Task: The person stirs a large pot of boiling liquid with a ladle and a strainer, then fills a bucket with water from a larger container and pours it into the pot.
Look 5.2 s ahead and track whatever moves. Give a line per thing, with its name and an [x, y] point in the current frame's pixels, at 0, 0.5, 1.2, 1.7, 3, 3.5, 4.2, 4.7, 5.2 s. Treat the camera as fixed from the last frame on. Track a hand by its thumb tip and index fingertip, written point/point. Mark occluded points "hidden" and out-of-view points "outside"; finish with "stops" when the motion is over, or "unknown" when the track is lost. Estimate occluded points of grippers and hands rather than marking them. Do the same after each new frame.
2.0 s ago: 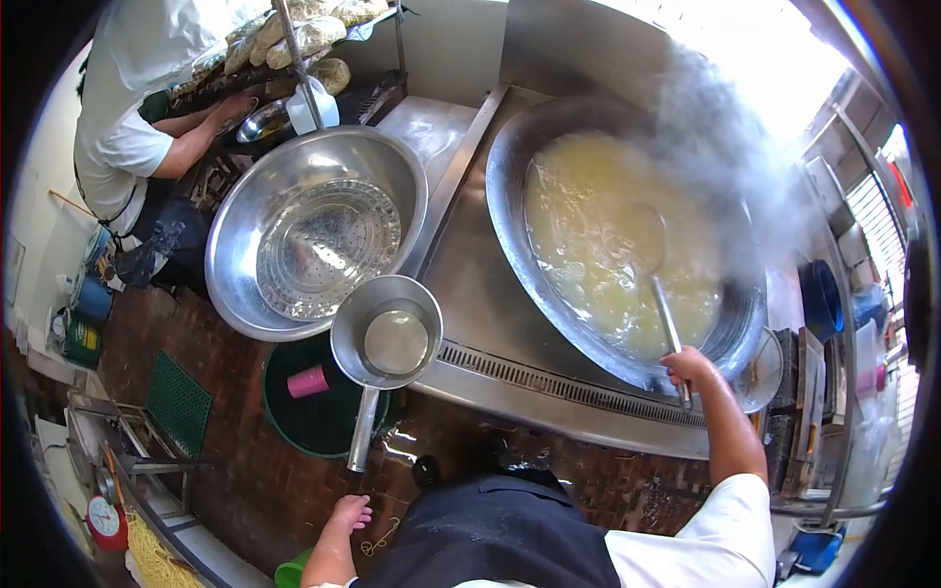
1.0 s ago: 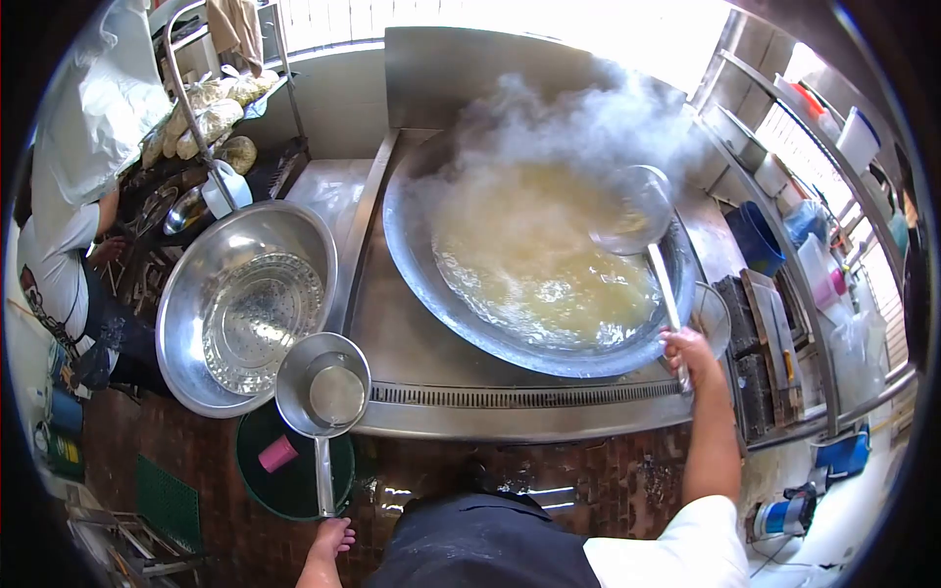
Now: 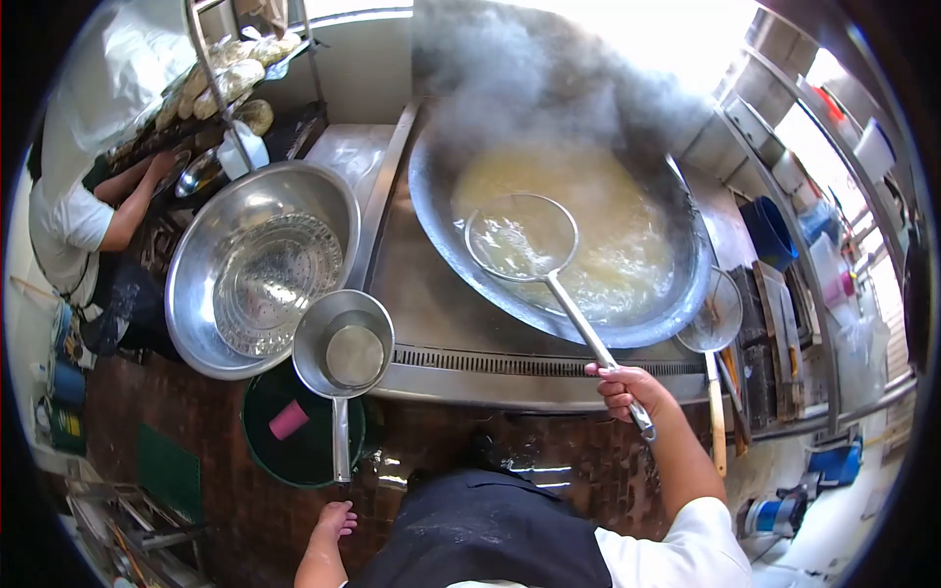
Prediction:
wire skimmer with steel handle: [545, 272] [634, 231] [610, 243] [538, 235] [563, 266] [578, 223] [624, 219] [525, 226] [479, 344]
left hand: [351, 503]/[351, 506] [350, 487]/[351, 490] [376, 516]/[376, 520] [359, 491]/[359, 494] [358, 510]/[358, 513] [349, 480]/[349, 483] [371, 519]/[373, 525] [354, 500]/[357, 502] [279, 506]/[282, 508]
right hand: [606, 372]/[593, 371] [667, 333]/[655, 330] [620, 288]/[623, 291] [589, 321]/[576, 321] [605, 356]/[599, 354] [641, 333]/[623, 327] [632, 266]/[634, 265] [564, 310]/[555, 308] [521, 499]/[508, 480]

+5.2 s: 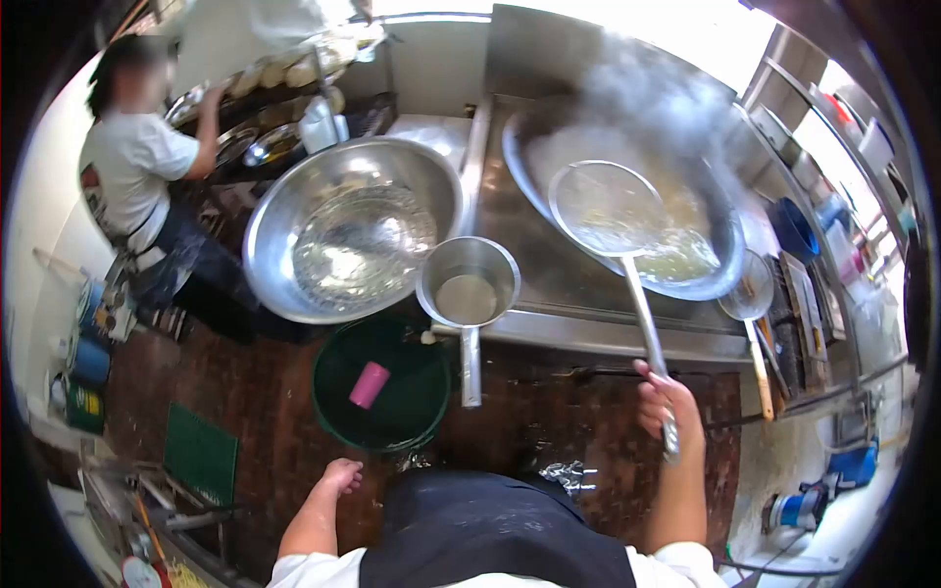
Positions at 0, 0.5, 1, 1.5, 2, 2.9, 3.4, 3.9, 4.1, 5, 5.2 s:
wire skimmer with steel handle: [623, 251] [652, 454] [497, 511] [317, 429] [280, 348] [258, 247] [250, 253] [255, 285] [256, 336] [504, 544] [553, 547]
left hand: [361, 464]/[362, 468] [378, 487]/[371, 494] [331, 484]/[327, 486] [208, 320]/[199, 309] [209, 282]/[200, 265] [206, 444]/[207, 451] [214, 414]/[214, 414] [218, 404]/[218, 404] [224, 383]/[223, 389] [485, 447]/[516, 435] [553, 455]/[569, 451]
right hand: [659, 378]/[643, 368] [691, 575]/[679, 561] outside [381, 536]/[372, 527] [303, 424]/[298, 420] [279, 290]/[284, 276] [281, 299]/[288, 283] [285, 358]/[290, 345] [302, 422]/[303, 403] outside outside

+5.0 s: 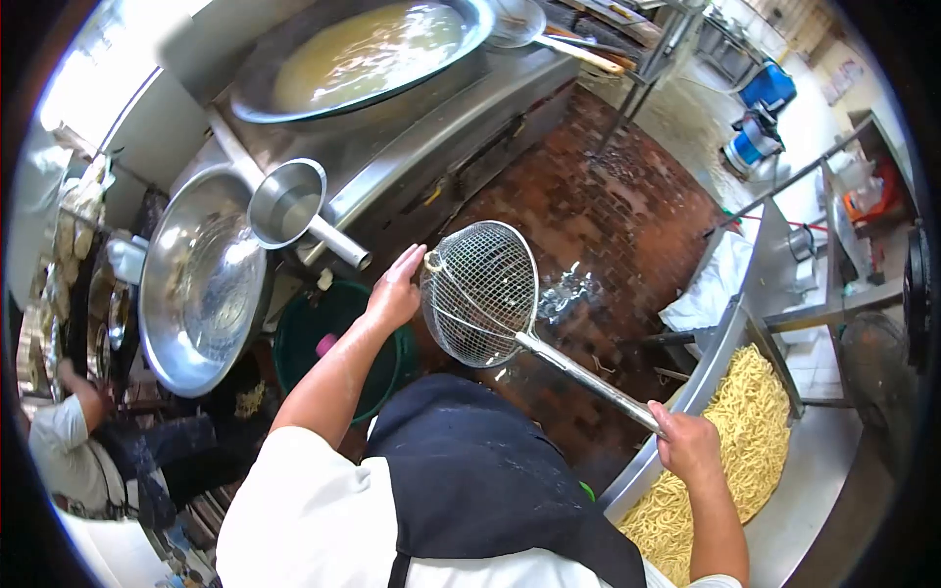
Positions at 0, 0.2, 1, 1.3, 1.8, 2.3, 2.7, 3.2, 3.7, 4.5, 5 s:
wire skimmer with steel handle: [515, 332] [560, 280] [559, 176] [546, 200] [506, 244] [504, 227] [609, 174] [687, 120] [700, 41] [591, 38] [527, 26]
mesh strainer with wooden handle: [537, 35] [537, 35] [537, 35] [537, 35] [537, 35] [537, 35] [537, 35] [537, 35] [537, 35] [569, 5] [557, 20]
left hand: [413, 284]/[421, 250] [466, 233]/[475, 219] [465, 192]/[461, 200] [422, 311]/[425, 316] [315, 414]/[324, 410] [368, 389]/[373, 393] [420, 346]/[420, 353] [543, 128]/[541, 144] [614, 57]/[611, 67] [633, 40]/[626, 41] [624, 66]/[612, 64]
right hand: [667, 434]/[656, 406] [687, 417]/[682, 386] [694, 218]/[678, 199] [655, 202]/[641, 193] [613, 232]/[599, 223] [621, 256]/[613, 244] [670, 266]/[676, 263] [697, 143]/[696, 144] [718, 115]/[718, 113] [611, 49]/[603, 48] [574, 55]/[574, 60]

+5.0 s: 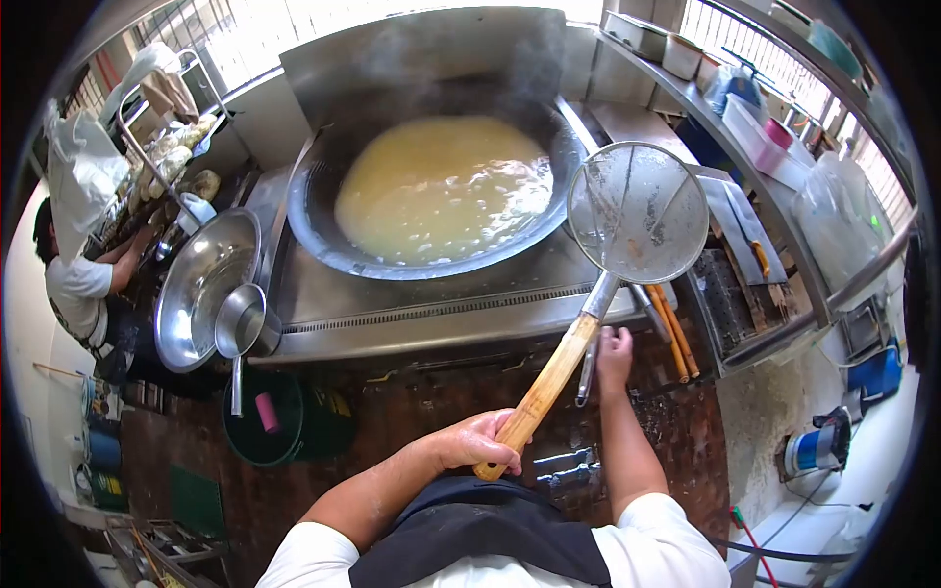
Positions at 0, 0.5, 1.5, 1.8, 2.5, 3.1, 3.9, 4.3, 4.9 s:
mesh strainer with wooden handle: [612, 273] [586, 229] [296, 203] [267, 225] [257, 236] [340, 275] [546, 196] [564, 171] [742, 155]
steel saucepan-style dipper: [240, 326] [240, 326] [222, 307] [225, 304] [236, 286] [229, 256] [518, 135] [553, 120] [230, 320]
left hand: [520, 461]/[530, 436] [418, 473]/[443, 439] [212, 370]/[221, 358] [211, 372]/[219, 361] [216, 355]/[224, 345] [205, 339]/[217, 324] [520, 218]/[515, 204] [543, 204]/[532, 188] [252, 371]/[259, 359]
right hand: [606, 332]/[611, 332] [426, 404]/[434, 390] [284, 290]/[301, 284] [275, 293]/[285, 295] [278, 305]/[290, 299] [289, 298]/[300, 282] [556, 205]/[570, 201] [592, 205]/[595, 200] [705, 269]/[719, 275]

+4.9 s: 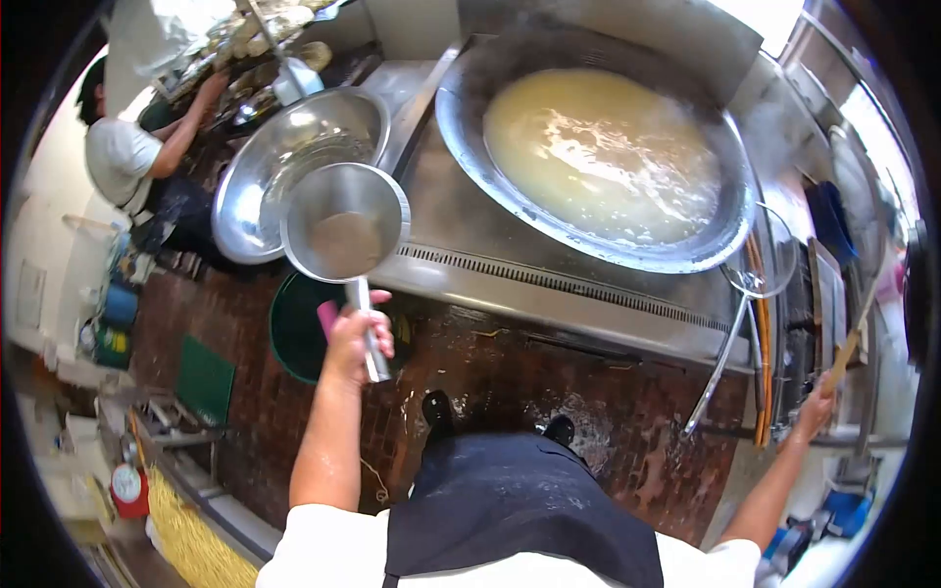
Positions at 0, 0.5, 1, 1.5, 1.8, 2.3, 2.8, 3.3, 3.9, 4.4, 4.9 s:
mesh strainer with wooden handle: [876, 284] [826, 307] [767, 168] [686, 133] [637, 130] [562, 159] [519, 174] [475, 230] [492, 213] [714, 122] [633, 103]
steel saucepan-style dipper: [346, 229] [305, 174] [328, 171] stops
left hand: [375, 315]/[384, 297] [295, 206]/[302, 205] [312, 207]/[312, 207] [299, 204]/[294, 194] [336, 221]/[335, 208] [376, 390]/[369, 384] [351, 406]/[350, 410] [334, 400]/[334, 403] [340, 408]/[340, 411] [358, 364]/[359, 370] [374, 396]/[375, 402]
right hand: [825, 373]/[828, 380] [764, 429]/[759, 439] [745, 261]/[749, 267] [695, 196]/[692, 197] [658, 192]/[659, 196] [595, 225]/[590, 227] [534, 313]/[542, 311] [504, 382]/[525, 362] [520, 368]/[535, 355] [704, 205]/[707, 206] [648, 155]/[648, 159]

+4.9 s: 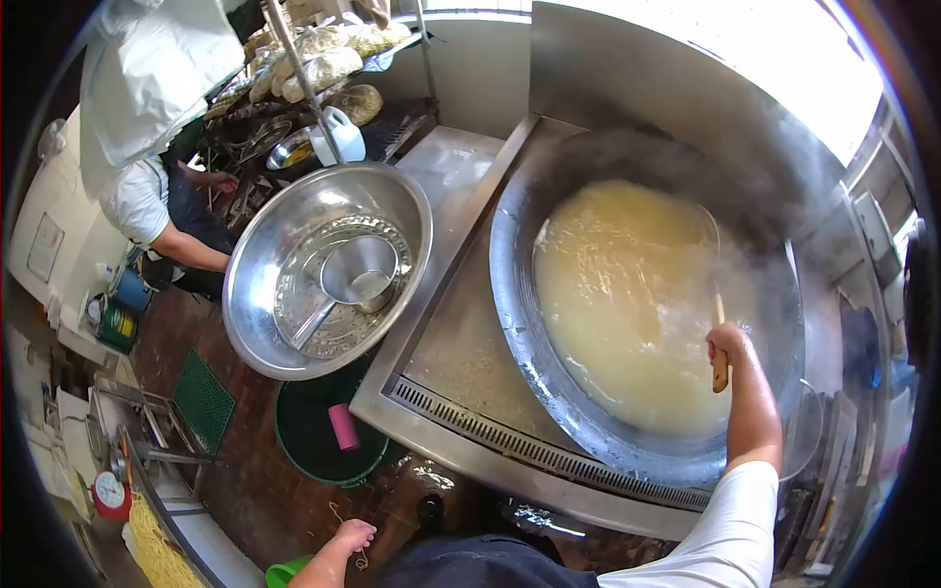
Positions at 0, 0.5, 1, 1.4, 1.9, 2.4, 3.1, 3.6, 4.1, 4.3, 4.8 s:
mesh strainer with wooden handle: [715, 272] [631, 311] [588, 432] [567, 458] [538, 456] [509, 455] [531, 444] [775, 356] [734, 298] [698, 269] [631, 314]
left hand: [376, 529]/[376, 532] [366, 517]/[368, 520] [348, 513]/[348, 515] [346, 512]/[346, 513] [341, 514]/[342, 517] [349, 508]/[347, 511] [349, 508]/[350, 509] [364, 506]/[366, 507] [380, 528]/[383, 529] [379, 535]/[383, 536] [375, 520]/[377, 521]
right hand: [713, 340]/[712, 345] [647, 394]/[646, 395] [596, 557]/[591, 537] outside/[553, 581] outside/[554, 581] outside/[543, 583] [534, 587]/[554, 571] [719, 468]/[723, 467] [715, 351]/[710, 352] [678, 327]/[676, 330] [627, 394]/[623, 390]

